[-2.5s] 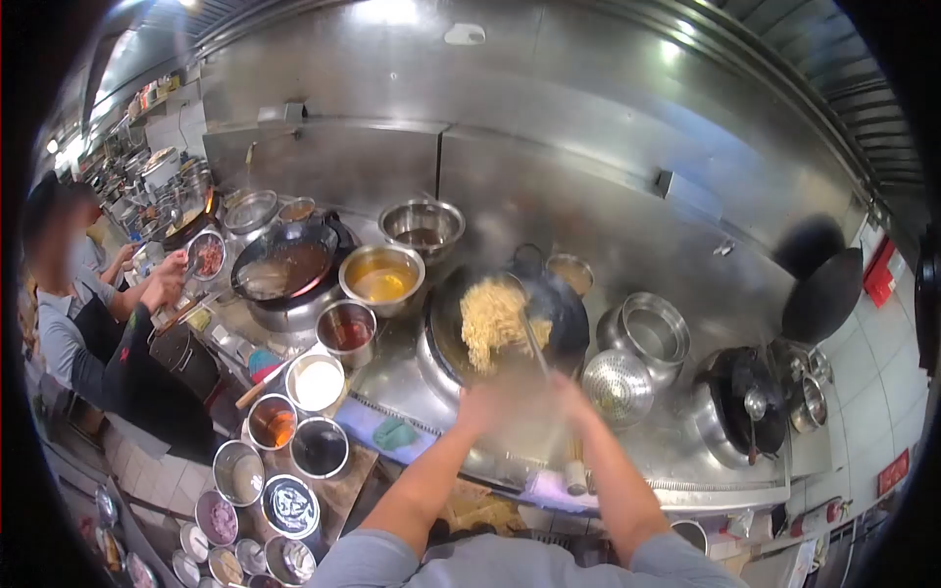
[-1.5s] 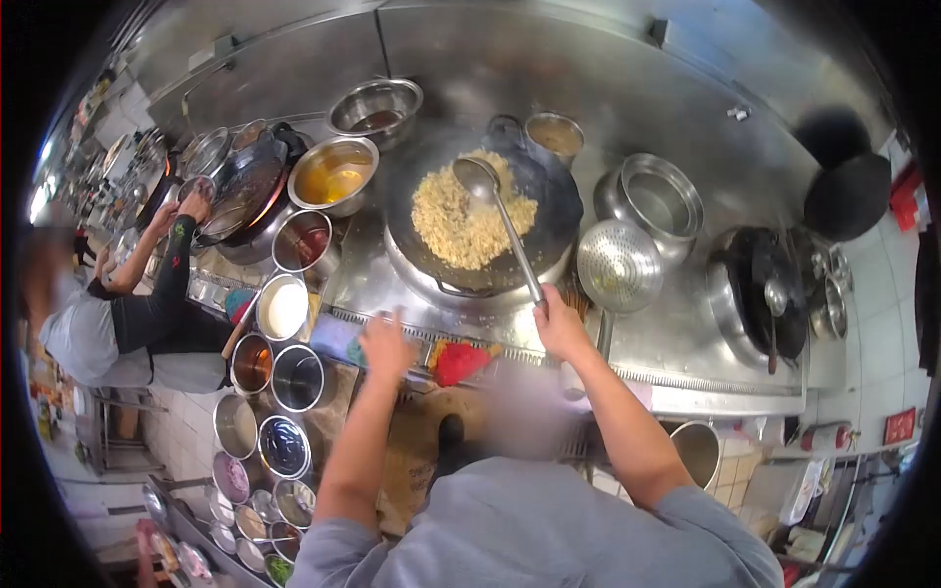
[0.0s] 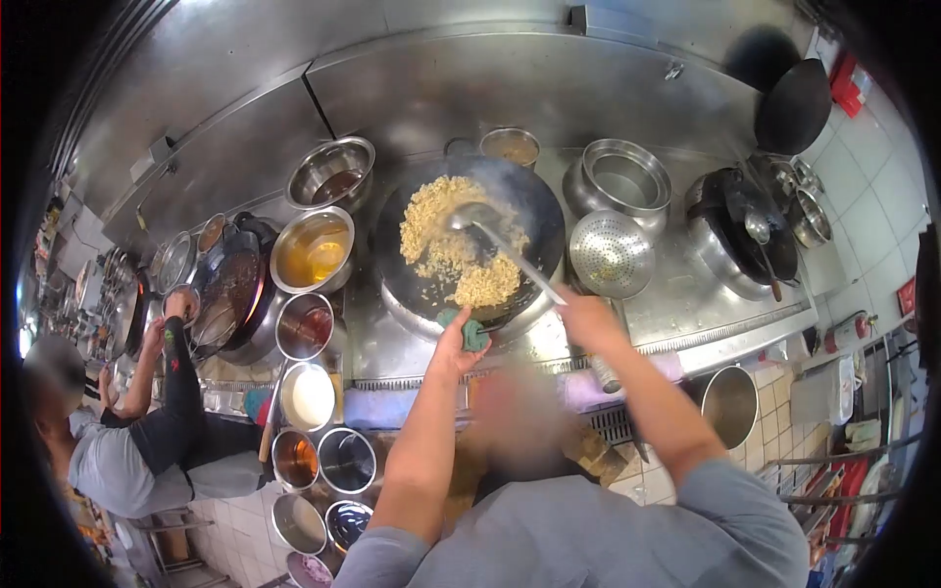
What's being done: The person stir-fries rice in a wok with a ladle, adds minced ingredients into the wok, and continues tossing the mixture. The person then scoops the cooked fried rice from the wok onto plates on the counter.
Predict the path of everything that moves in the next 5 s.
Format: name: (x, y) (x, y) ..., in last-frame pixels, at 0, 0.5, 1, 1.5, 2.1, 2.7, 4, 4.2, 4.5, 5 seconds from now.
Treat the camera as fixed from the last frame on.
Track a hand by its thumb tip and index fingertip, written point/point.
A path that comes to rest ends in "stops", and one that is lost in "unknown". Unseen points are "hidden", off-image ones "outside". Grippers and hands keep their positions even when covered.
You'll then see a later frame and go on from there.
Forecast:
black wok: (470, 240) (470, 249) (470, 296) (471, 273) (499, 263) (480, 275) (497, 272) (490, 271) (478, 278) (480, 276)
steel ladle with wooden handle: (515, 257) (563, 338) (516, 288) (575, 362) (577, 301) (574, 327) (611, 375) (573, 345) (524, 357) (509, 368)
green cloth: (466, 329) (455, 340) (474, 429) hidden hidden (483, 382) (486, 400) (459, 381) (464, 383) (470, 395)
fried rice: (460, 238) (457, 243) (448, 245) (459, 301) (482, 223) (490, 274) (495, 258) (504, 280) (484, 277) (494, 285)
left hand: (469, 307)/(473, 313) (486, 339)/(488, 342) (497, 381)/(498, 375) (490, 346)/(496, 353) (511, 375)/(496, 364) (509, 352)/(517, 354) (498, 387)/(489, 376) (486, 371)/(487, 369) (489, 380)/(491, 381) (479, 380)/(485, 382)
right hand: (558, 313)/(553, 291) (647, 426)/(634, 382) (578, 368)/(565, 328) (637, 404)/(611, 369) (570, 372)/(584, 345) (609, 342)/(613, 354) (635, 361)/(637, 365) (599, 353)/(603, 359) (554, 397)/(554, 395) (513, 406)/(507, 407)

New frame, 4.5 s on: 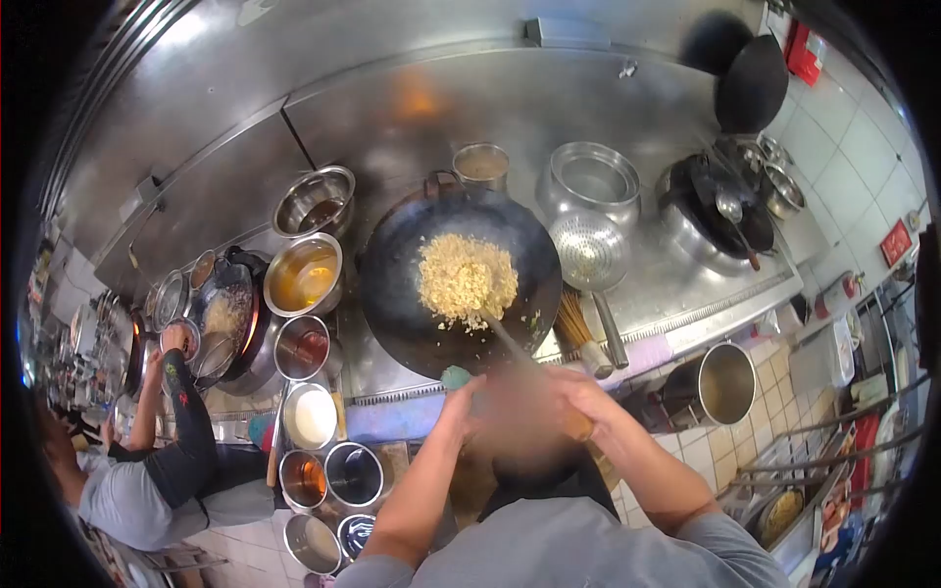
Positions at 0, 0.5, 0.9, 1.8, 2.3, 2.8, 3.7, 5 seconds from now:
black wok: (462, 284) (467, 283) (505, 323) (700, 559) (704, 555) (710, 532) (685, 544) (691, 533)
steel ladle with wooden handle: (510, 344) (499, 362) (565, 426) outside outside (665, 573) (668, 570) outside
green cloth: (457, 379) (455, 384) (470, 416) (644, 541) (670, 509) (669, 511) (647, 507) (653, 513)
fried rice: (466, 278) (473, 284) (545, 355) (695, 574) (684, 547) (698, 524) (681, 536) outside
left hand: (483, 378)/(484, 379) (472, 378)/(478, 380) (478, 405)/(482, 411) (653, 543)/(643, 548) (673, 519)/(669, 519) (674, 512)/(671, 514) (636, 522)/(637, 520) (664, 521)/(660, 522)
right hand: (543, 378)/(543, 377) (507, 398)/(502, 400) (557, 444)/(564, 458) outside outside (612, 573)/(599, 575) (643, 583)/(643, 578) (603, 586)/(586, 581)

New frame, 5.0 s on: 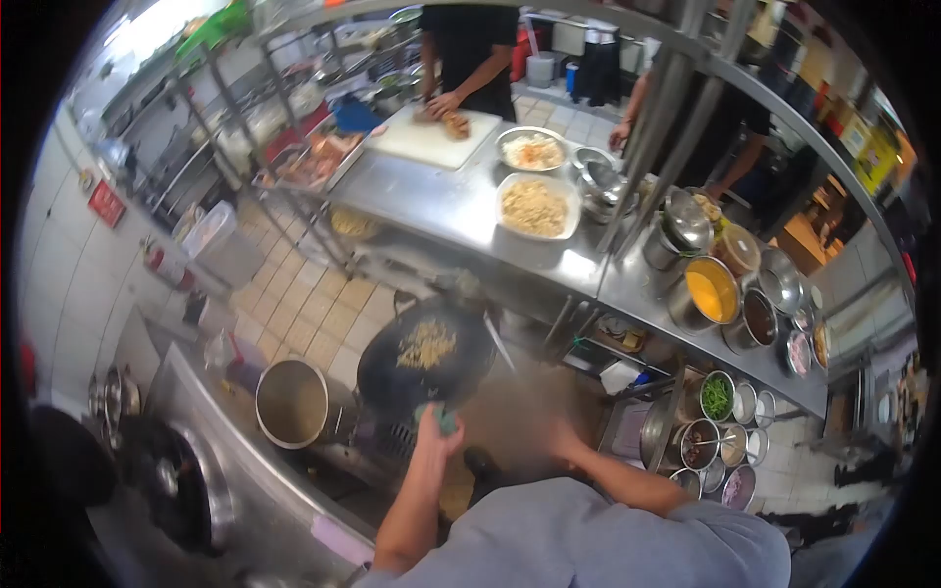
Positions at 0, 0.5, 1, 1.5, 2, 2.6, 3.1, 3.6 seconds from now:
black wok: (426, 357) (439, 360) (445, 359) (453, 395) (436, 379) (444, 391) (439, 378) (440, 409)
steel ladle with wooden handle: (506, 357) (530, 363) (478, 408) (550, 349) (571, 285) (537, 370) (484, 399) (556, 309)
green cloth: (440, 419) (441, 414) (445, 441) (448, 465) (435, 450) (440, 444) (452, 468) (455, 462)
left hand: (437, 400)/(441, 403) (452, 405)/(461, 411) (461, 441)/(455, 437) (453, 452)/(458, 456) (437, 433)/(442, 436) (456, 432)/(461, 438) (465, 464)/(457, 457) (455, 447)/(461, 450)
right hand: (536, 414)/(543, 423) (566, 407)/(564, 398) (517, 429)/(514, 434) (576, 411)/(564, 409) (564, 370)/(568, 381) (575, 444)/(582, 434) (513, 413)/(508, 416) (598, 388)/(577, 364)

